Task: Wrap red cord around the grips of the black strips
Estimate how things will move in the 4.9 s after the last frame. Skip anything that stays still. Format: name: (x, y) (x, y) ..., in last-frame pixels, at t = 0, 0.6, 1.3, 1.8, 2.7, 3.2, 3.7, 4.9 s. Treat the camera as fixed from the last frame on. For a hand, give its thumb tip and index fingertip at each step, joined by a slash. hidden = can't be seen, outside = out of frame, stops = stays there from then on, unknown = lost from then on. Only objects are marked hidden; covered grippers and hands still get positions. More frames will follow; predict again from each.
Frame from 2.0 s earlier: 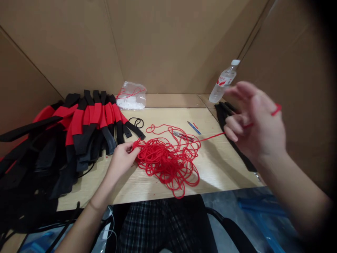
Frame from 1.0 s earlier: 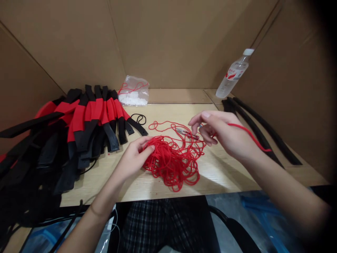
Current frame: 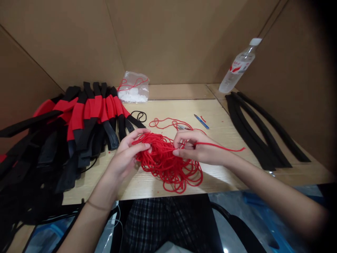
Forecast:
tangled red cord: (165, 159) (165, 160) (167, 152) (155, 149) (144, 147) (141, 146) (161, 151) (143, 147)
left hand: (153, 144)/(150, 132) (149, 142)/(146, 134) (148, 145)/(147, 152) (130, 139)/(133, 138) (175, 145)/(176, 145) (174, 138)/(175, 141) (169, 135)/(170, 138) (179, 147)/(180, 149)
right hand: (172, 152)/(179, 152) (187, 160)/(194, 157) (194, 119)/(203, 135) (224, 102)/(226, 118) (227, 113)/(221, 103) (184, 146)/(179, 122) (186, 145)/(183, 141) (183, 149)/(179, 147)

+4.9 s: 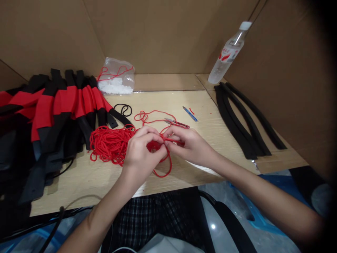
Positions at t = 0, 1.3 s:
left hand: (163, 143)/(165, 144) (156, 145)/(157, 147)
right hand: (168, 145)/(164, 143) (171, 144)/(173, 142)

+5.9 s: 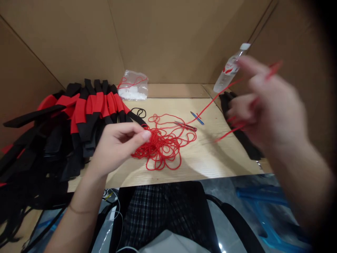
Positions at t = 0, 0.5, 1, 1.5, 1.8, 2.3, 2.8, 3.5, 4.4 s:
tangled red cord: (155, 144) (153, 144) (140, 138) (134, 137) (143, 139) (141, 134) (147, 141) (146, 139) (146, 138)
left hand: (150, 135)/(145, 145) (139, 120)/(138, 131) (181, 149)/(177, 123) (184, 135)/(178, 157) (181, 144)/(196, 142) (173, 138)/(156, 154) (193, 158)/(179, 175) (185, 157)/(185, 167) (184, 150)/(174, 169)
right hand: (249, 80)/(233, 65) (186, 123)/(183, 125) (208, 133)/(182, 111) (175, 154)/(178, 160) (189, 120)/(176, 147) (185, 174)/(185, 188) (206, 117)/(175, 114) (187, 161)/(165, 160) (180, 157)/(172, 168)

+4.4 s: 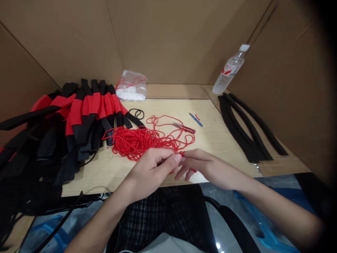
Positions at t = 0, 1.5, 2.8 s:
left hand: (181, 155)/(171, 175) (182, 175)/(166, 190) unknown
right hand: (178, 162)/(170, 172) (185, 182)/(166, 225) (222, 133)/(159, 191)

